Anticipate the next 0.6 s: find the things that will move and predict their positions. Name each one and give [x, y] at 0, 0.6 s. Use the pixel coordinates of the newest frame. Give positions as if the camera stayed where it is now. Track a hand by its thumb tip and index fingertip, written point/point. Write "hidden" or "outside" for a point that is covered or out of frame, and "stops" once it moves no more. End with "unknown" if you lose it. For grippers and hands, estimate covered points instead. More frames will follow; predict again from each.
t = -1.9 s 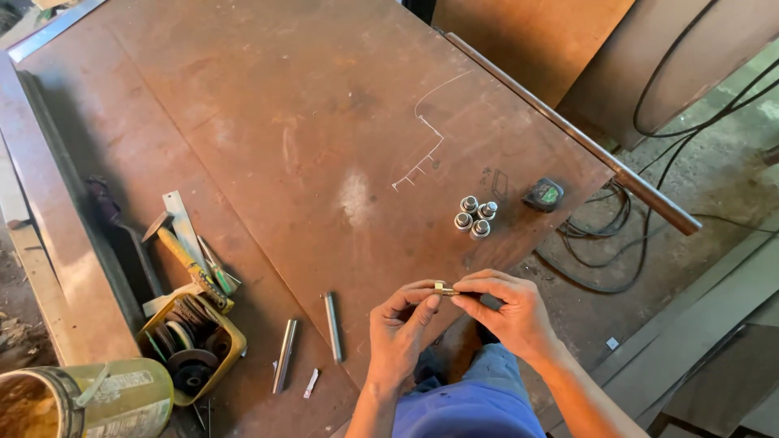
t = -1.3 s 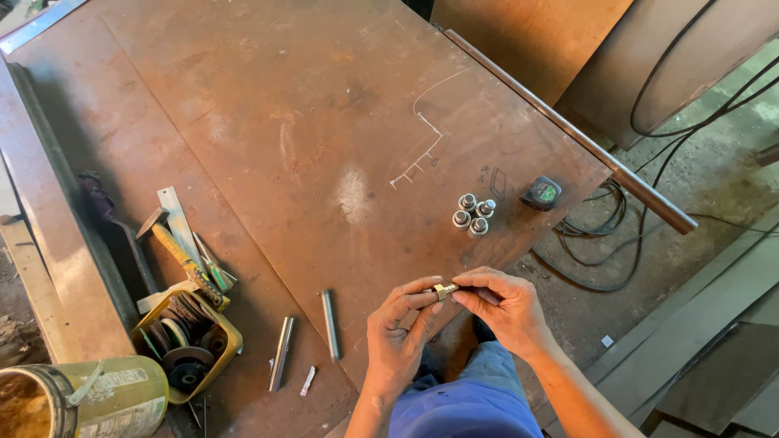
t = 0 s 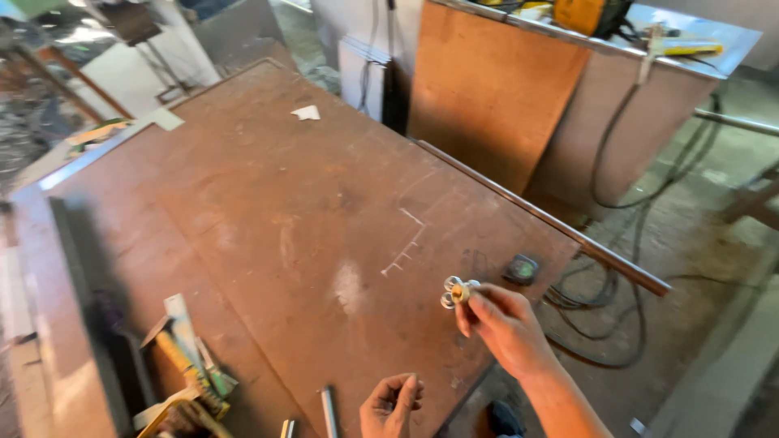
small brass hose fitting: [461, 292] [422, 380]
right hand: [476, 298]/[458, 298] [426, 396]/[421, 374]

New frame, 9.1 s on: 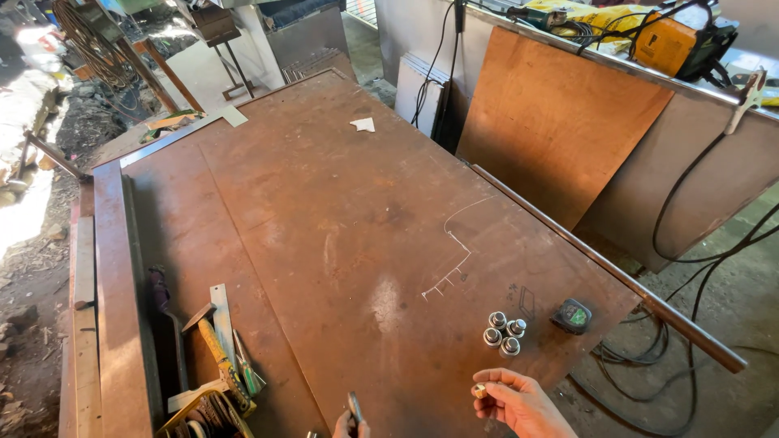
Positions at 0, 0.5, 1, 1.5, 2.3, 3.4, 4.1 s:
small brass hose fitting: [480, 391] [485, 375] [467, 384] [469, 381] [471, 383] stops
short gray threaded pipe: [355, 410] [390, 381] [403, 371] [401, 370] [402, 370] [407, 373] [408, 374]
left hand: [365, 413]/[351, 403] [383, 381]/[376, 369] [398, 369]/[385, 368] [400, 370]/[385, 365] [404, 373]/[388, 366] stops
right hand: [490, 384]/[478, 381] [485, 386]/[478, 369] [462, 397]/[461, 376] [465, 394]/[464, 371] [471, 391]/[463, 382] [461, 404]/[464, 379] [465, 405]/[466, 382]

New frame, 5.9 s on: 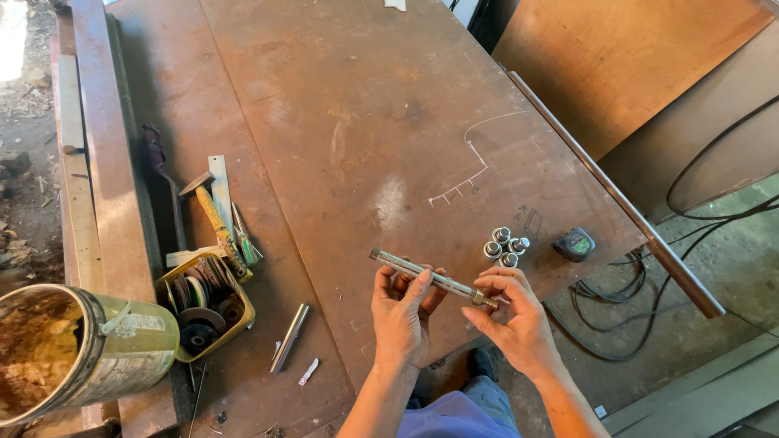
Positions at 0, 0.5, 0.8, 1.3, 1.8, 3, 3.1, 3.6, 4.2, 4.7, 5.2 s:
small brass hose fitting: [483, 299] [473, 298] [468, 306] [457, 302] [452, 305] [458, 307] [457, 306] [460, 309] [460, 306] [463, 303] [470, 311]
short gray threaded pipe: [424, 275] [422, 275] [419, 284] [406, 280] [402, 280] [408, 282] [407, 281] [408, 284] [410, 282] [403, 283] [335, 328]
left hand: [423, 274]/[408, 265] [422, 277]/[406, 266] [420, 281]/[401, 271] [441, 296]/[421, 277] [434, 298]/[416, 275] [439, 296]/[419, 274] [439, 296]/[418, 275] [439, 297]/[417, 277] [440, 296]/[418, 275] [431, 290]/[409, 275] [350, 351]/[337, 340]
right hand: [471, 309]/[476, 290] [476, 297]/[468, 309] [461, 311]/[462, 301] [457, 308]/[457, 297] [467, 299]/[459, 316] [466, 312]/[460, 318] [467, 312]/[461, 321] [471, 305]/[462, 321] [470, 305]/[461, 321] [467, 311]/[463, 314] [481, 320]/[474, 321]

